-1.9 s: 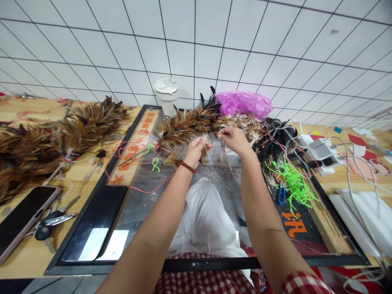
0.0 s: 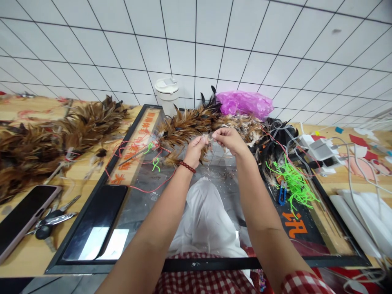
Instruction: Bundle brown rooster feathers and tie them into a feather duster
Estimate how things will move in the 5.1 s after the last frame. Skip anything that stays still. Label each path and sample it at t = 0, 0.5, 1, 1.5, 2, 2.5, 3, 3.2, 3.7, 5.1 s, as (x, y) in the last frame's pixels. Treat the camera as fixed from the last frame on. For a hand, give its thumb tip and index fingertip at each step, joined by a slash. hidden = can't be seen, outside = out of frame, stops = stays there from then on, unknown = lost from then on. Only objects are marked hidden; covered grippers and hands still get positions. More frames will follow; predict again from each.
right hand: (211, 136)/(214, 138) (211, 139)/(208, 137) (209, 138)/(210, 141) (212, 133)/(211, 134) (211, 132)/(213, 133) (215, 140)/(216, 141) (227, 149)/(226, 150) (218, 136)/(220, 139) (216, 136)/(213, 130) (205, 137)/(206, 136)

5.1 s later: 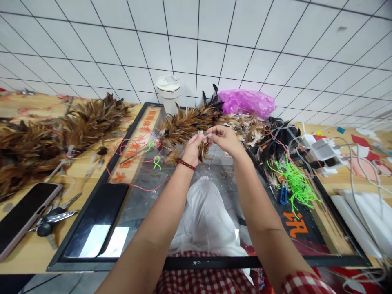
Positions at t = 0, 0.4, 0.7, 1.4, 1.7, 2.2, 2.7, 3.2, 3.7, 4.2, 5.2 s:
left hand: (204, 132)/(204, 140) (206, 133)/(205, 139) (209, 134)/(208, 140) (212, 138)/(212, 145) (214, 137)/(213, 145) (205, 132)/(205, 141) (206, 134)/(205, 139) (203, 132)/(203, 138) (207, 133)/(207, 139) (211, 137)/(211, 144) (209, 132)/(208, 140)
right hand: (207, 135)/(207, 135) (210, 136)/(208, 138) (210, 135)/(209, 136) (209, 137)/(209, 139) (208, 134)/(211, 138) (229, 149)/(227, 148) (211, 140)/(211, 139) (206, 145)/(207, 144) (211, 136)/(210, 138) (211, 137)/(209, 135) (236, 139)/(232, 140)

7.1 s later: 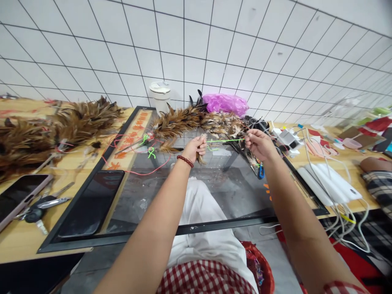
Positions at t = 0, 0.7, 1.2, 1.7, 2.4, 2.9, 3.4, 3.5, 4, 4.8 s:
small bunch of brown feathers: (200, 154) (197, 152) (200, 156) (201, 157) (202, 161) (200, 159) (201, 158) stops
piece of neon green string: (225, 140) (211, 152) (204, 148) (210, 147) (214, 147) (208, 147) (210, 149) (212, 151) (207, 150) (207, 143)
left hand: (206, 136)/(203, 142) (193, 131)/(191, 139) (209, 140)/(204, 145) (212, 139)/(208, 146) (218, 149)/(214, 153) (205, 143)/(206, 149) (206, 151)/(206, 155) (211, 156)/(211, 159) (206, 149)/(206, 153) (209, 148)/(210, 144)
right hand: (248, 135)/(247, 134) (228, 151)/(226, 153) (205, 142)/(202, 141) (214, 146)/(215, 151) (214, 146)/(212, 146) (213, 149)/(211, 149) (214, 150)/(213, 151) (214, 149)/(213, 151) (209, 154)/(209, 158) (209, 152)/(207, 155)

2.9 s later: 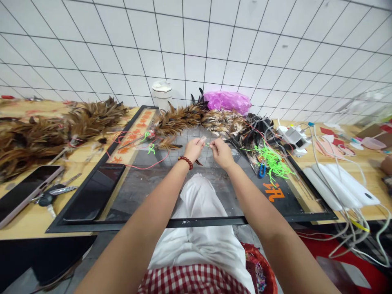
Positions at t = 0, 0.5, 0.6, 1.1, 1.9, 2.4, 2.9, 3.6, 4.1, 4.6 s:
small bunch of brown feathers: (198, 156) (200, 155) (202, 156) (202, 154) (201, 153) (200, 152) (201, 155) (201, 149) (199, 143) (199, 144)
piece of neon green string: (207, 145) (209, 147) (211, 148) (205, 147) (205, 140) (201, 143) (199, 142) (199, 143) (199, 145) (203, 148)
left hand: (204, 141)/(205, 146) (205, 148)/(205, 152) (209, 153)/(209, 157) (204, 146)/(205, 150) (207, 145)/(208, 141) (204, 134)/(207, 140) (212, 141)/(209, 143) (210, 142)/(209, 141) (208, 146)/(206, 147) (206, 143)/(203, 150)
right hand: (212, 146)/(209, 147) (212, 147)/(212, 149) (212, 146)/(211, 149) (207, 151)/(207, 155) (206, 149)/(205, 152) (214, 141)/(212, 137) (212, 141)/(211, 143) (211, 143)/(210, 142) (207, 149)/(206, 150) (207, 148)/(208, 150)

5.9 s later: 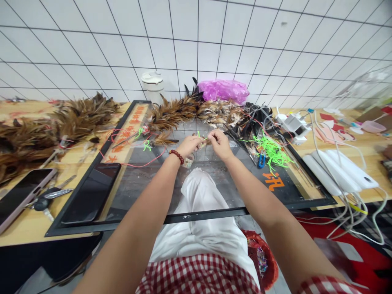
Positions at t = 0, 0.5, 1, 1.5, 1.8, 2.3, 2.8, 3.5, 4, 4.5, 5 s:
small bunch of brown feathers: (201, 142) (199, 135) (207, 142) (208, 143) (206, 142) (208, 140) (204, 140) (203, 134) (200, 132) (205, 132) (202, 127)
left hand: (204, 141)/(203, 146) (205, 143)/(203, 141) (203, 141)/(201, 138) (200, 138)/(203, 138) (202, 137)/(202, 137) (204, 137)/(202, 137) (201, 135)/(199, 138) (189, 130)/(187, 132) (186, 129)/(185, 131) (201, 132)/(201, 136) (199, 134)/(195, 135)
right hand: (209, 135)/(210, 140) (206, 139)/(207, 142) (204, 143)/(203, 143) (203, 144)/(203, 146) (205, 138)/(204, 142) (203, 140)/(205, 140) (210, 137)/(211, 139) (205, 150)/(203, 151) (201, 151)/(203, 153) (208, 137)/(210, 141) (209, 135)/(211, 140)

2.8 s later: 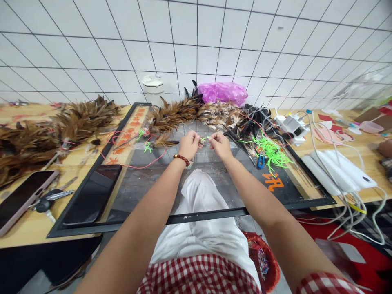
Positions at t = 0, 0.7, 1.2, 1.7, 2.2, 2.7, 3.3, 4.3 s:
small bunch of brown feathers: (204, 141) (203, 136) (200, 134) (205, 133) (202, 128) (206, 135) (174, 122) (168, 133)
piece of neon green string: (203, 140) (195, 141) (194, 142) (200, 145) (193, 139) (196, 138) (164, 128) (155, 137)
left hand: (201, 137)/(198, 139) (188, 132)/(187, 133) (186, 130)/(185, 133) (201, 133)/(201, 137) (199, 135)/(195, 136) (201, 141)/(200, 140) (168, 128)/(166, 126) (201, 133)/(201, 130)
right hand: (209, 139)/(210, 140) (204, 151)/(203, 153) (201, 152)/(203, 154) (208, 138)/(210, 143) (209, 136)/(210, 141) (203, 145)/(206, 129) (208, 136)/(208, 138) (206, 137)/(206, 141)

